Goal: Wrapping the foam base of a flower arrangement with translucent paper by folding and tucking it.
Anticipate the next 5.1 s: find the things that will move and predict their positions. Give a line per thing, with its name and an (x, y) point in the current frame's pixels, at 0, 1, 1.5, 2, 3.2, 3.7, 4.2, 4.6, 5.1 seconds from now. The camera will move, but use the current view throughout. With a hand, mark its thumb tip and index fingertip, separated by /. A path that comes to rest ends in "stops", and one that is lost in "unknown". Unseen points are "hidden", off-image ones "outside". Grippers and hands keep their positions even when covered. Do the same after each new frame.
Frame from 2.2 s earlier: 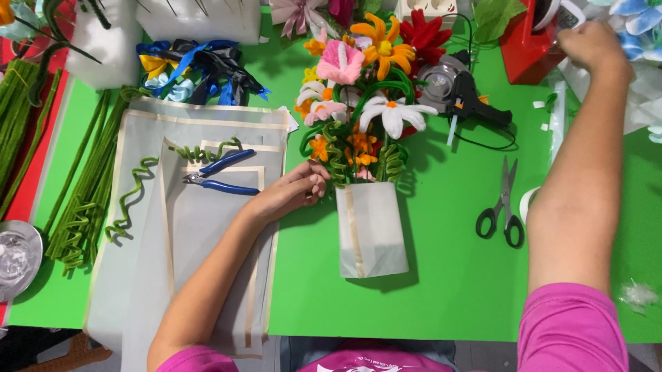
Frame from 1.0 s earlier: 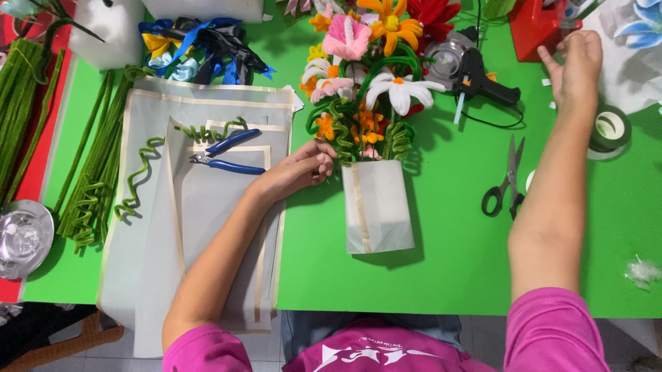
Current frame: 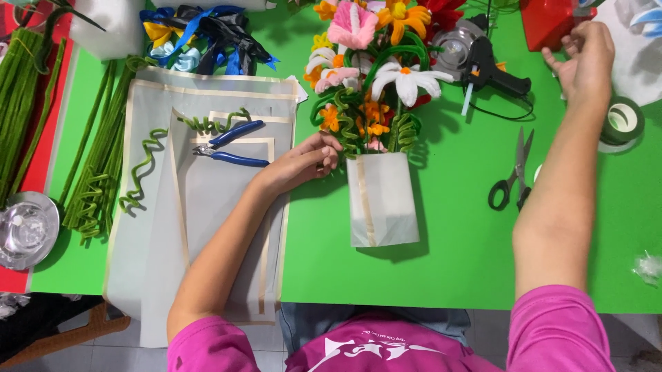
piece of clear tape: hidden (558, 47) (513, 51) (367, 156) (355, 154) (364, 156) (354, 160) hidden hidden
left hand: (331, 151)/(339, 149) (331, 150)/(339, 149) (332, 150)/(341, 148) (338, 162)/(351, 158) (330, 157)/(346, 148) stops
right hand: (576, 34)/(583, 35) (563, 44)/(571, 39) (515, 46)/(515, 45) (370, 160)/(373, 154) (362, 163)/(359, 147) (386, 161)/(382, 162) (369, 167)/(363, 161) (364, 167)/(349, 165) (364, 163)/(348, 161)

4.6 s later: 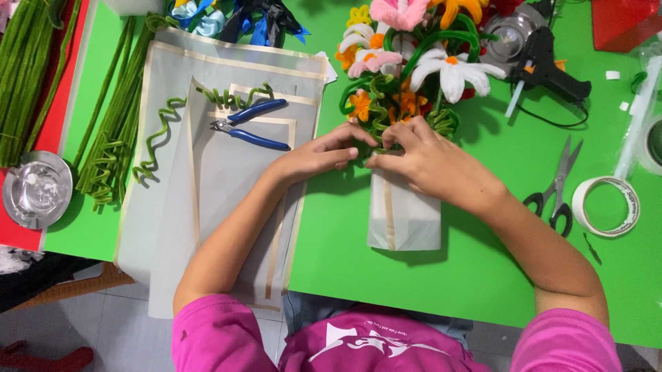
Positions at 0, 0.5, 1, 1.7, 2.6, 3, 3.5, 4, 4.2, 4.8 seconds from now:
flower arrangement with paper-wrapped base: (405, 132) (405, 131) (407, 131) (415, 126) (416, 121) stops
left hand: (357, 151)/(376, 143) (356, 150)/(375, 143) (356, 151)/(375, 143) (367, 166)/(387, 157) (386, 190)/(400, 180) stops
right hand: (392, 166)/(376, 162) (393, 162)/(376, 157) (411, 175)/(394, 158) (425, 232)/(405, 216) outside outside outside outside outside outside

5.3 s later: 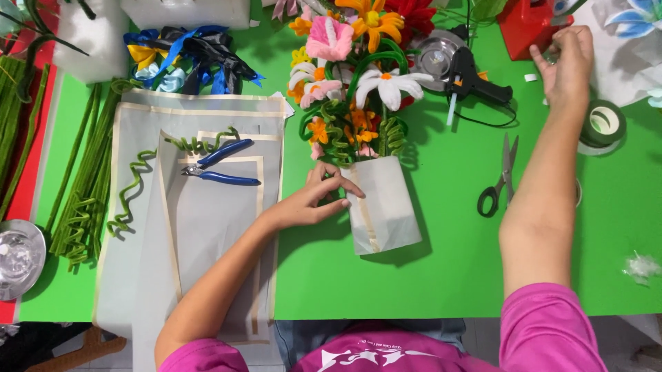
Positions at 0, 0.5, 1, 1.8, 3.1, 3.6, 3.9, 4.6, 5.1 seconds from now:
piece of clear tape: (512, 71) (459, 123) (402, 179) (373, 188) (369, 228) (370, 230) (370, 230) (367, 231) hidden
left hand: (347, 203)/(360, 195) (348, 203)/(361, 194) (346, 202)/(362, 187) (300, 170)/(308, 150) (346, 262)/(373, 242) (360, 263)/(375, 243) (366, 263)/(377, 244) (366, 261)/(373, 244) (367, 262)/(379, 242)
right hand: (555, 38)/(561, 39) (539, 48)/(544, 43) (409, 178)/(405, 172) (414, 190)/(381, 186) (390, 216)/(370, 219) (389, 219)/(371, 222) (388, 219)/(371, 222) (381, 222)/(370, 217) (395, 217)/(371, 199)

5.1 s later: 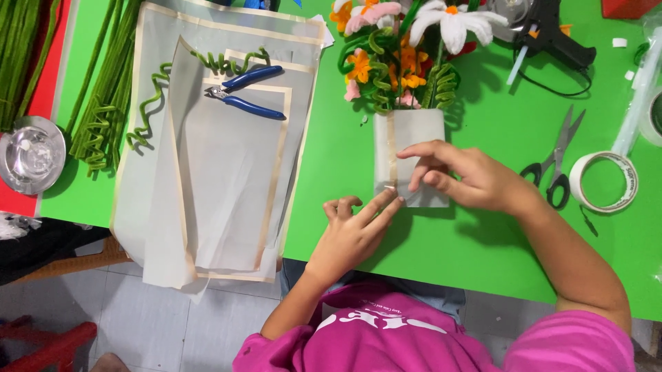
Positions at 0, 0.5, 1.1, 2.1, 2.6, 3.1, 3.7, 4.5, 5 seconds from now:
flower arrangement with paper-wrapped base: (410, 92) (409, 92) (409, 93) (410, 92) (406, 90) (407, 91) (410, 93) (407, 89) (404, 79)
left hand: (382, 219)/(399, 201) (381, 219)/(396, 202) (386, 216)/(398, 183) (386, 208)/(390, 166) (337, 205)/(365, 189) (343, 120)/(374, 106) (376, 90)/(384, 99) (351, 184)/(367, 170) (357, 189)/(361, 170)
right hand: (425, 176)/(401, 153) (421, 168)/(399, 136) (437, 158)/(429, 112) (426, 151)/(422, 122) (403, 148)/(399, 114) (396, 152)/(393, 120) (397, 146)/(400, 121) (458, 180)/(454, 158) (452, 181)/(446, 160)

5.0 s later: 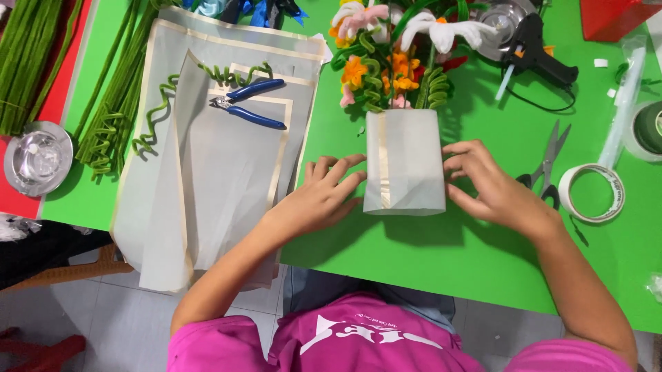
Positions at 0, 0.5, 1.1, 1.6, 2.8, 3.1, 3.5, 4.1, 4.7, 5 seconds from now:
piece of clear tape: hidden hidden hidden hidden hidden hidden (654, 18) (551, 76) (437, 139) (389, 195)
left hand: (356, 196)/(360, 177) (346, 219)/(356, 200) (341, 222)/(346, 199) (336, 221)/(341, 199) (336, 219)/(342, 199) (336, 218)/(343, 196) (337, 218)/(344, 197) (338, 217)/(345, 199) (351, 227)/(358, 206) (373, 248)/(380, 230)
right hand: (448, 189)/(441, 169) (474, 187)/(470, 176) outside outside outside outside (657, 20)/outside (643, 24)/(650, 17) (497, 146)/(441, 139) (441, 198)/(394, 191)

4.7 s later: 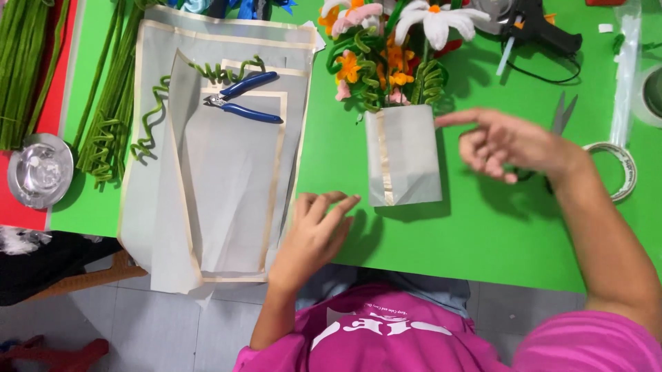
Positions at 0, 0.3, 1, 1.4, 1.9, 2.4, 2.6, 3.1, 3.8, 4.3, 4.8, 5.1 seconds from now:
piece of clear tape: (432, 123) (386, 184) (386, 200) (388, 200) (390, 199) (408, 184) (409, 184) (408, 192) (388, 196) stops
left hand: (350, 219)/(356, 198) (375, 239)/(381, 221) (375, 236)/(386, 219) (373, 233)/(389, 218) (387, 234)/(401, 209) (389, 235)/(398, 203) (387, 235)/(402, 210) (380, 240)/(409, 223) (376, 234)/(387, 215) (375, 242)/(386, 220) (379, 238)/(386, 217) (381, 238)/(387, 214)
right hand: (494, 125)/(437, 123) (439, 184)/(392, 180) (427, 181)/(393, 190) (429, 188)/(393, 195) (426, 189)/(393, 192) (443, 173)/(416, 175) (429, 177)/(413, 176) (414, 184)/(415, 183) (390, 184)/(393, 177) (387, 186)/(390, 179) stops

